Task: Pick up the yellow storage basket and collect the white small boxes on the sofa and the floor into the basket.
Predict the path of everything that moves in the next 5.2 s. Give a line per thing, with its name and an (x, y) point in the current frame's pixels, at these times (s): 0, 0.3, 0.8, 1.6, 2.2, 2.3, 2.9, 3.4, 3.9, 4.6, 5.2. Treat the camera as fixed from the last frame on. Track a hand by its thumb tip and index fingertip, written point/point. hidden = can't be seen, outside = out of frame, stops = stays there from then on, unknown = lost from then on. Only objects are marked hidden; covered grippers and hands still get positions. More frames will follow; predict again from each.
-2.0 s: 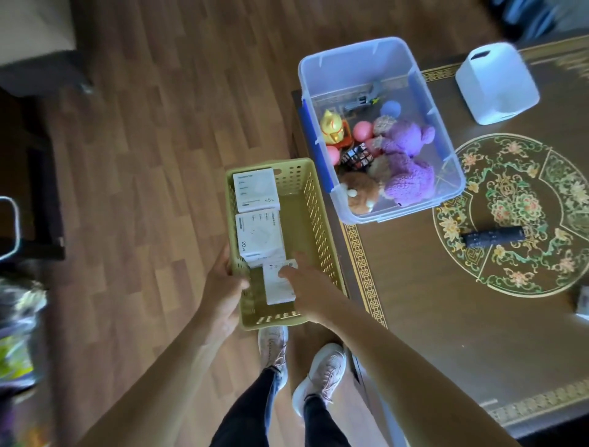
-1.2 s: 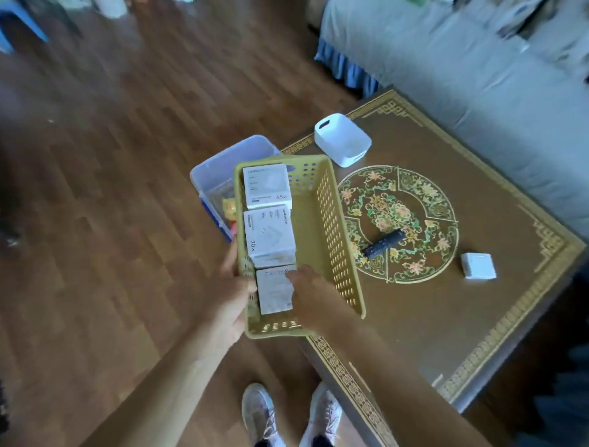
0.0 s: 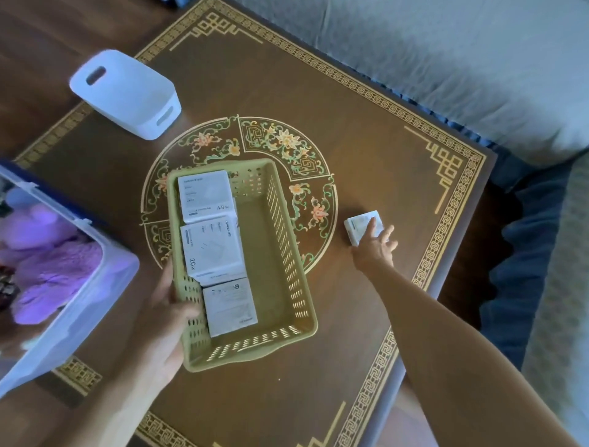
yellow perforated basket: (241, 264) (248, 268) (252, 258) (22, 366) hidden hidden hidden hidden hidden hidden outside
small white box: (364, 228) (361, 227) (257, 313) (87, 400) hidden hidden hidden hidden hidden outside outside
small white box: (213, 247) (219, 255) (220, 251) outside hidden hidden hidden hidden hidden hidden outside
small white box: (205, 195) (213, 204) (213, 192) outside hidden hidden hidden hidden hidden hidden outside
left hand: (204, 321)/(209, 251) (211, 327)/(215, 255) (214, 324)/(214, 248) outside unknown
right hand: (358, 248)/(377, 220) (352, 239)/(372, 223) (279, 325)/(252, 293) (157, 375)/(159, 319) unknown

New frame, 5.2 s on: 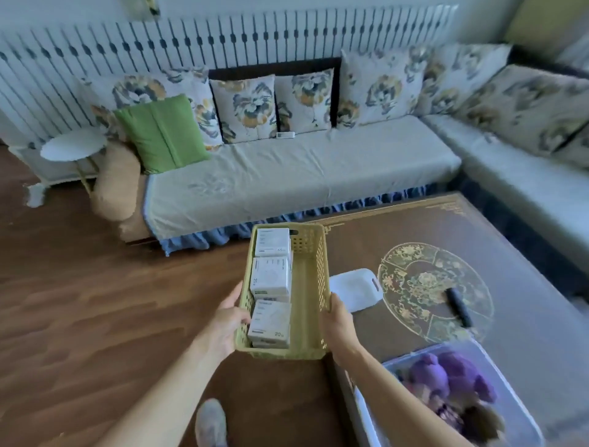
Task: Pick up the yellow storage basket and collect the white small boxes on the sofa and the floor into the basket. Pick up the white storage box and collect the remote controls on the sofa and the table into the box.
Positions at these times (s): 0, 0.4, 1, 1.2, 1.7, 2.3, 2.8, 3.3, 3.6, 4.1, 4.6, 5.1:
yellow perforated basket: (284, 290) (318, 257) (365, 278) (376, 277) (381, 286) (380, 307) (384, 312) (377, 300) stops
white plastic storage box: (355, 289) (355, 289) (355, 289) (355, 289) (355, 289) (355, 289) (355, 289) (355, 289) (355, 289) (347, 274) (337, 223) (296, 187)
small white box: (271, 323) (301, 285) (339, 301) (349, 300) (353, 312) (354, 325) (358, 328) (358, 328) (358, 328) (358, 328) (358, 328) hidden
small white box: (271, 277) (321, 251) (369, 279) (377, 280) (381, 296) (378, 312) stops
small white box: (272, 242) (340, 226) (395, 267) (403, 270) (404, 290) (400, 307) stops
left hand: (251, 326)/(253, 282) (284, 271)/(307, 242) (325, 284)/(359, 269) (340, 284)/(367, 269) (330, 304)/(340, 308) (333, 319)/(338, 322) (339, 324)/(343, 327) (327, 287)/(322, 284) (335, 279)/(339, 272) (323, 267)/(337, 262) (312, 218)/(318, 208) (266, 189)/(272, 174)
right hand: (327, 315)/(318, 310) (340, 296)/(340, 289) (343, 341)/(343, 340) (348, 344)/(346, 337) (345, 345)/(349, 338) (350, 353)/(353, 353) (357, 359)/(357, 355) (324, 310)/(324, 322) (332, 297)/(342, 314) (335, 280)/(346, 288) (330, 238)/(335, 224) (293, 206)/(296, 196)

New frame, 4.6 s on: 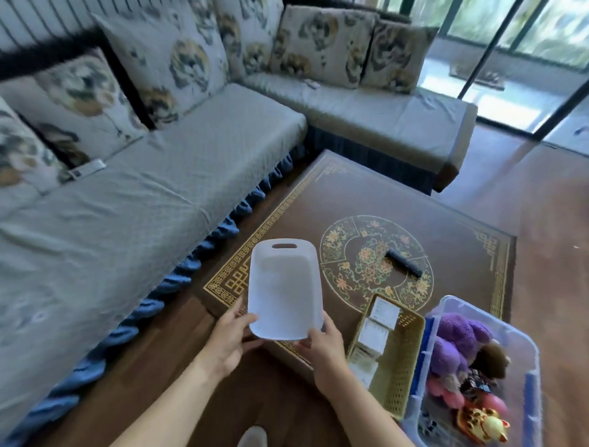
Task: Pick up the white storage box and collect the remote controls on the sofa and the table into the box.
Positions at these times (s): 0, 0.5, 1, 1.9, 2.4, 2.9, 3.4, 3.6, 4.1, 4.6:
white plastic storage box: (285, 288) (195, 323) outside outside outside (22, 126) (64, 140) (89, 158) (111, 168) (112, 164)
white remote with yellow button: (88, 169) (88, 169) (88, 169) (88, 169) (88, 169) (88, 169) (88, 169) (88, 169) (91, 167) (98, 156)
left hand: (258, 317)/(252, 290) (170, 378)/(158, 335) outside outside outside (9, 151)/(10, 141) (48, 157)/(51, 149) (66, 167)/(66, 165) (89, 175)/(79, 164) (100, 156)/(95, 159)
right hand: (308, 332)/(302, 307) (250, 365)/(238, 336) (74, 420)/(48, 400) outside (41, 183)/(51, 171) (50, 143)/(57, 134) (84, 156)/(91, 152) (103, 168)/(108, 163) (124, 180)/(125, 170) (124, 176)/(127, 167)

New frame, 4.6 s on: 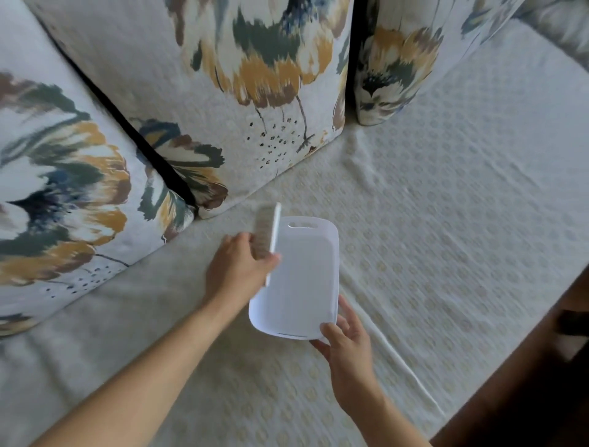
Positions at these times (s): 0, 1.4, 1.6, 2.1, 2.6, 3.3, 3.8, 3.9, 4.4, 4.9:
white plastic storage box: (296, 277) hidden hidden hidden hidden outside outside outside outside outside
white remote with yellow button: (268, 241) hidden hidden hidden hidden outside outside outside outside outside

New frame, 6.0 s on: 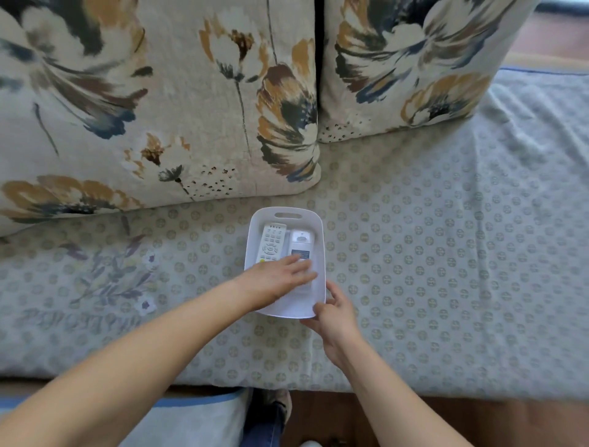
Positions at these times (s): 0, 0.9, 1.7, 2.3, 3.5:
white plastic storage box: (285, 263) outside hidden hidden hidden
white remote with yellow button: (271, 249) outside hidden hidden hidden
plain white remote with dark screen: (300, 256) outside hidden hidden hidden
left hand: (276, 282)/(313, 267) outside unknown
right hand: (316, 313)/(316, 279) outside unknown

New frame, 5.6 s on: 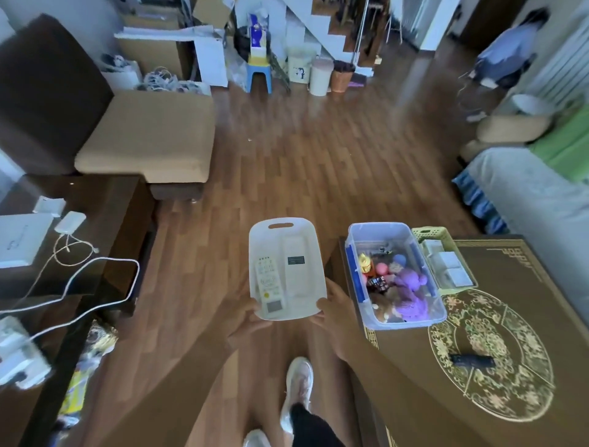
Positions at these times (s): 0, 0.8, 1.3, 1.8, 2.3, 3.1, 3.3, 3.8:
white plastic storage box: (287, 269) (315, 139) (340, 96) (395, 98) (456, 115) (530, 147) (533, 157) (546, 210)
white remote with yellow button: (270, 285) (303, 147) (329, 100) (383, 99) (444, 113) (522, 142) (527, 151) (542, 202)
plain white remote with dark screen: (296, 265) (322, 137) (346, 97) (400, 99) (461, 117) (531, 150) (533, 159) (545, 212)
left hand: (263, 305)/(265, 287) (299, 161)/(300, 146) (322, 108)/(326, 96) (372, 102)/(382, 98) (431, 113)/(445, 111) (509, 138)/(530, 144) (515, 146)/(536, 158) (532, 191)/(555, 208)
right hand: (307, 295)/(306, 283) (333, 162)/(329, 149) (349, 116)/(350, 106) (394, 114)/(400, 107) (446, 128)/(458, 127) (502, 150)/(519, 153) (505, 154)/(521, 160) (516, 204)/(527, 214)

